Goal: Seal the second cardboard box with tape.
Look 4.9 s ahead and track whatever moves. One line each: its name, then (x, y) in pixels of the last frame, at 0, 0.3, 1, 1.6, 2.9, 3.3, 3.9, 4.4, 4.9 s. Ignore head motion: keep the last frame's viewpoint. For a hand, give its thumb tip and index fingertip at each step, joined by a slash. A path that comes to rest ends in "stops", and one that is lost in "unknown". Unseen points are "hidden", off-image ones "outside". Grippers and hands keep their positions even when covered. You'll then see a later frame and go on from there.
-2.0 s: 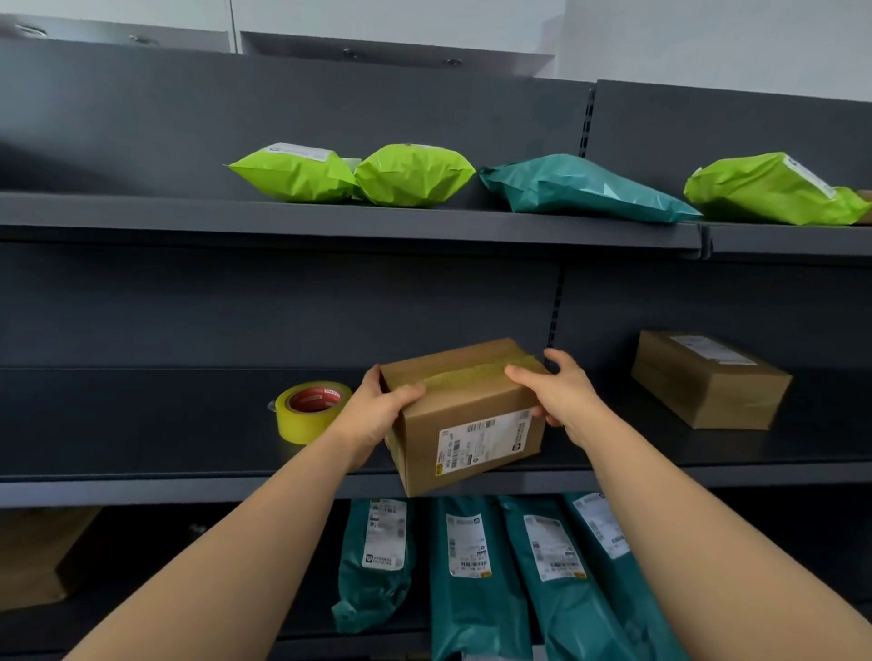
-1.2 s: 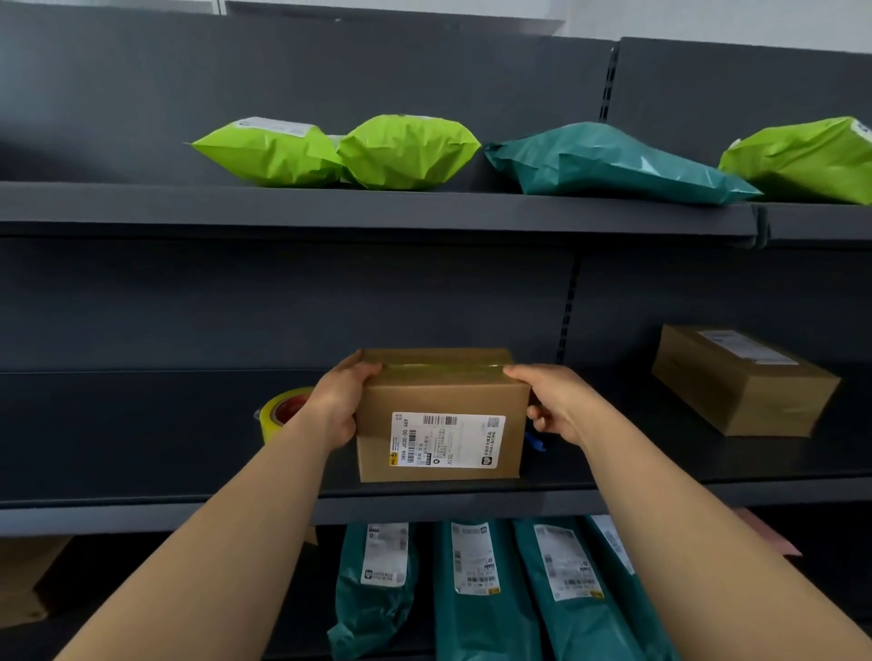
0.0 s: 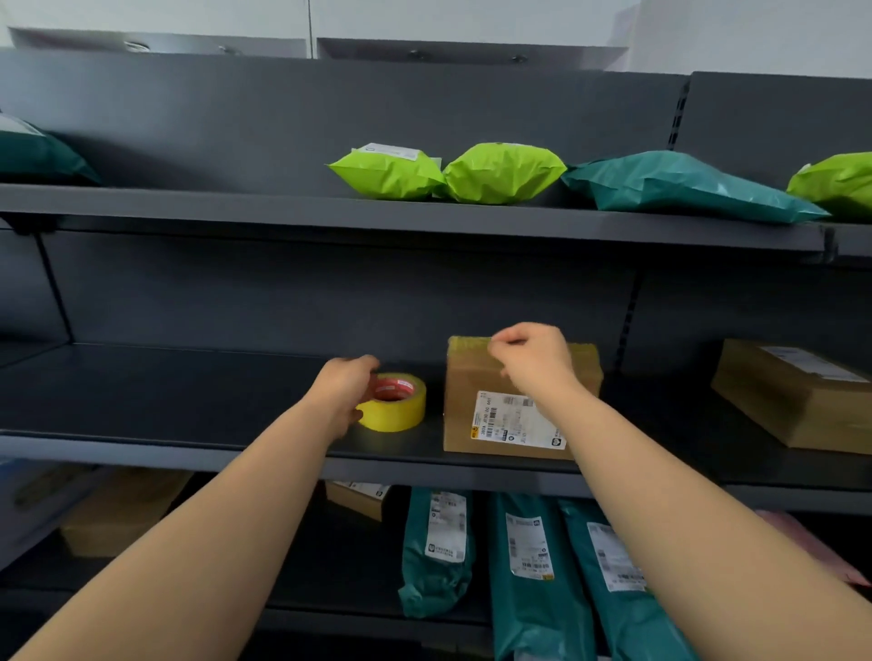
yellow tape roll: (391, 402) (391, 402) (366, 407) (421, 434) (521, 322) (508, 317) (488, 319) (488, 317) (499, 320)
left hand: (375, 360)/(377, 367) (318, 403)/(319, 409) (299, 409)/(302, 408) (350, 391)/(359, 420) (445, 307)/(443, 308) (439, 313)/(436, 315) (435, 344)/(435, 349) (436, 345)/(436, 348) (438, 354)/(438, 352)
right hand: (493, 342)/(488, 341) (394, 381)/(389, 383) (371, 400)/(369, 392) (460, 434)/(438, 421) (540, 348)/(533, 305) (524, 316)/(522, 277) (504, 319)/(513, 281) (502, 317)/(510, 316) (517, 317)/(522, 306)

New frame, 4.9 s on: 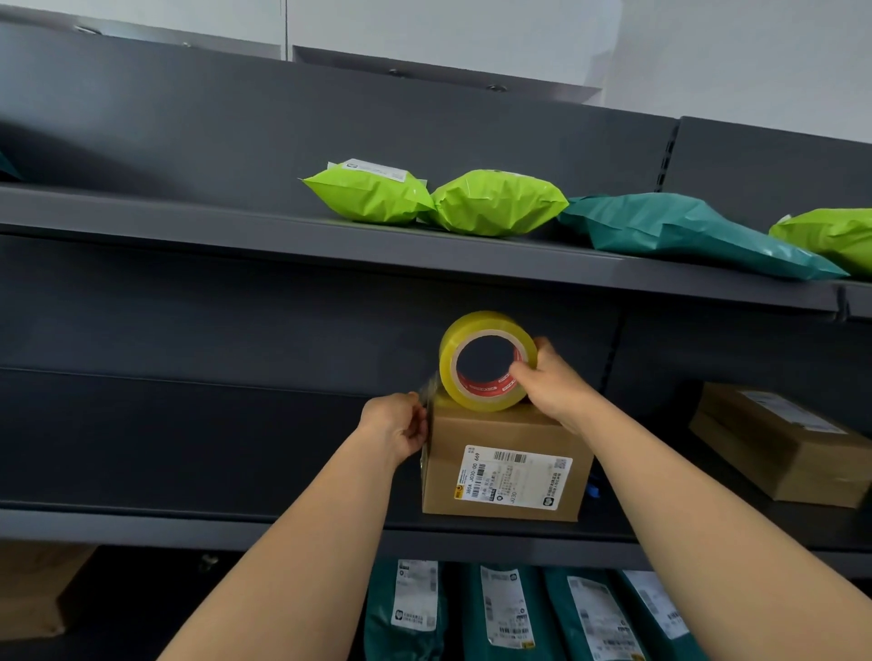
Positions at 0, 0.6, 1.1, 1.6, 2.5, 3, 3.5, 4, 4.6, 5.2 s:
cardboard box with white label: (505, 458) (505, 458) (505, 458) (506, 455) (515, 453) (521, 454) (522, 452) (522, 452) stops
yellow tape roll: (488, 361) (487, 362) (487, 363) (487, 360) (622, 370) (630, 403) (630, 446) (621, 452) stops
left hand: (419, 398)/(420, 397) (429, 418)/(420, 417) (424, 406)/(414, 403) (477, 439)/(449, 378) (470, 445)/(450, 379) (474, 448)/(454, 380) (476, 450)/(454, 383) (474, 453)/(455, 383) (476, 457)/(454, 385) (491, 442)/(481, 380)
right hand: (509, 360)/(513, 346) (506, 362)/(509, 350) (505, 364)/(509, 350) (505, 362)/(510, 343) (632, 348)/(592, 323) (647, 378)/(596, 354) (644, 421)/(593, 392) (620, 447)/(594, 393) (474, 411)/(462, 387) (550, 409)/(539, 391)

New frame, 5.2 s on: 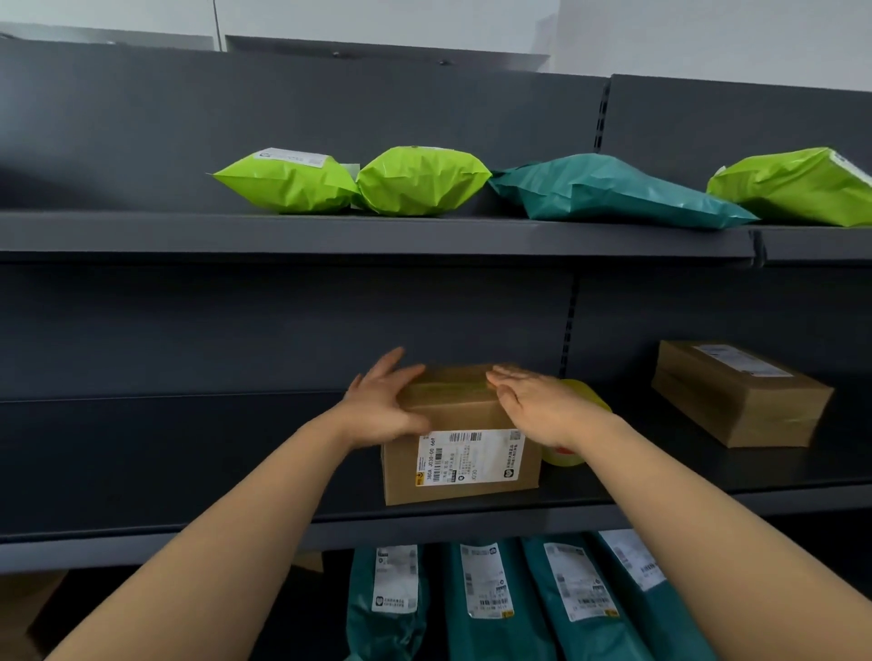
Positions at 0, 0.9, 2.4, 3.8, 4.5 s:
cardboard box with white label: (462, 435) (463, 434) (415, 414) (356, 423) (346, 430)
yellow tape roll: (572, 423) (572, 423) (510, 320) (494, 376) (471, 400)
left hand: (437, 423)/(428, 362) (433, 409)/(427, 372) (448, 379)/(416, 301) (357, 377)/(327, 309) (331, 383)/(312, 319)
right hand: (495, 384)/(487, 367) (490, 388)/(484, 367) (521, 330)/(540, 292) (510, 348)/(499, 324) (481, 370)/(475, 357)

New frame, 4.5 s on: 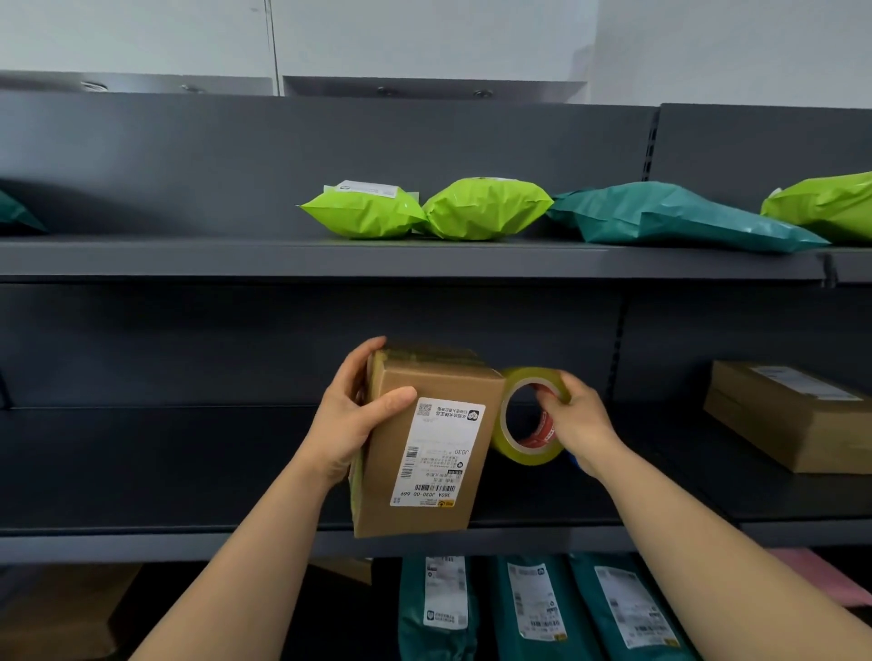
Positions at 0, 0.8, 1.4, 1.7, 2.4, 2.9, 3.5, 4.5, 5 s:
cardboard box with white label: (424, 440) (433, 436) (433, 437) (439, 433) (490, 441) (478, 440) (469, 448) (471, 460) (474, 460)
yellow tape roll: (533, 416) (539, 409) (539, 410) (544, 411) (562, 364) (579, 371) (560, 366) (589, 390) (589, 445)
left hand: (414, 396)/(389, 336) (442, 356)/(430, 351) (469, 366)/(465, 345) (498, 413)/(483, 343) (481, 406)/(437, 346) (452, 415)/(416, 358) (440, 421)/(410, 359) (423, 450)/(403, 390) (427, 452)/(413, 396)
right hand: (540, 387)/(534, 374) (548, 374)/(543, 351) (562, 395)/(552, 352) (565, 389)/(552, 352) (564, 347)/(576, 321) (570, 349)/(559, 313) (576, 352)/(564, 317) (605, 371)/(564, 344) (592, 423)/(559, 395)

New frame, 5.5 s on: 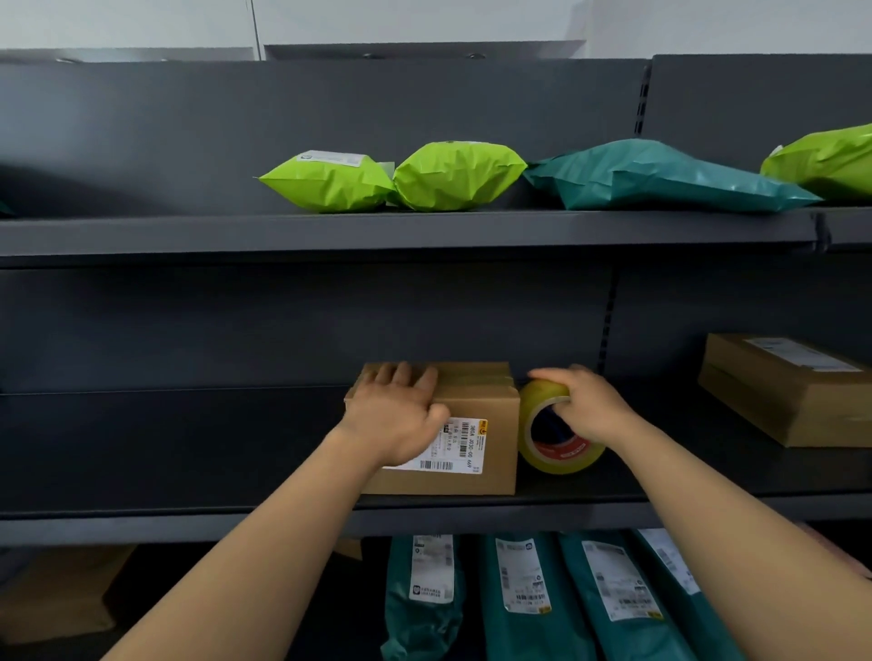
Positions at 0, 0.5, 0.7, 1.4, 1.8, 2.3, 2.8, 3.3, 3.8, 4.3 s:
cardboard box with white label: (435, 429) (435, 428) (437, 428) (449, 415) (456, 413) (424, 418) (399, 421) (397, 418) (409, 415) (423, 400)
yellow tape roll: (561, 427) (562, 426) (562, 428) (574, 391) (588, 339) (576, 371) (522, 400) (508, 404) (498, 425) (483, 441)
left hand: (442, 399)/(429, 366) (488, 405)/(488, 361) (502, 407)/(494, 362) (532, 405)/(522, 324) (488, 362)/(465, 289) (426, 357)/(409, 298) (375, 366)/(364, 315) (358, 330)/(382, 321) (423, 336)/(426, 321) (423, 342)/(411, 315)
right hand: (556, 395)/(528, 366) (556, 395)/(526, 368) (556, 397)/(528, 370) (580, 385)/(586, 366) (588, 316)/(599, 286) (567, 348)/(561, 315) (510, 378)/(508, 348) (487, 387)/(492, 352) (480, 391)/(483, 359) (474, 403)/(478, 364)

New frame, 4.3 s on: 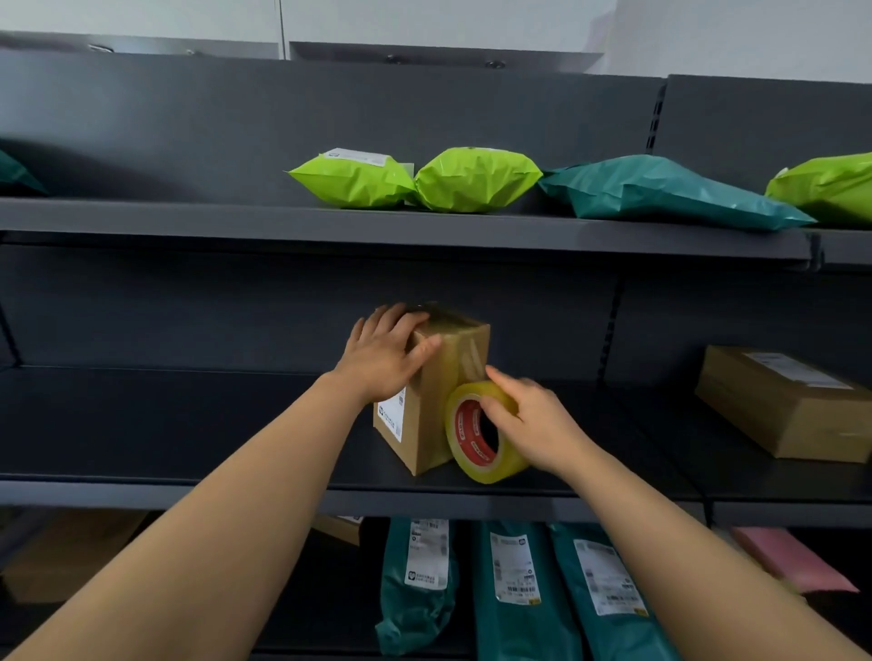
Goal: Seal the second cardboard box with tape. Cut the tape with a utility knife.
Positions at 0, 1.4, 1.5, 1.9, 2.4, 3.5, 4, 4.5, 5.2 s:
cardboard box with white label: (431, 391) (443, 376) (442, 377) (443, 378) (449, 373) stops
yellow tape roll: (486, 432) (472, 435) (472, 435) (472, 435) (465, 433) (443, 424) stops
blue utility knife: hidden (544, 417) (550, 408) (513, 318) (495, 327) (531, 347) (572, 364) (542, 437) (539, 443)
left hand: (435, 335)/(424, 309) (425, 323)/(417, 310) (426, 321)/(418, 310) (427, 320)/(414, 306) (477, 366)/(439, 362) (459, 359)/(440, 369) (454, 354)/(443, 371) (456, 357)/(447, 365) (446, 363)/(442, 372)
right hand: (481, 395)/(486, 360) (559, 431)/(550, 409) (555, 421)/(554, 414) (516, 316)/(512, 300) (495, 322)/(490, 308) (531, 339)/(528, 352) (567, 358)/(561, 366) (533, 447)/(538, 423) (465, 327)/(459, 314)

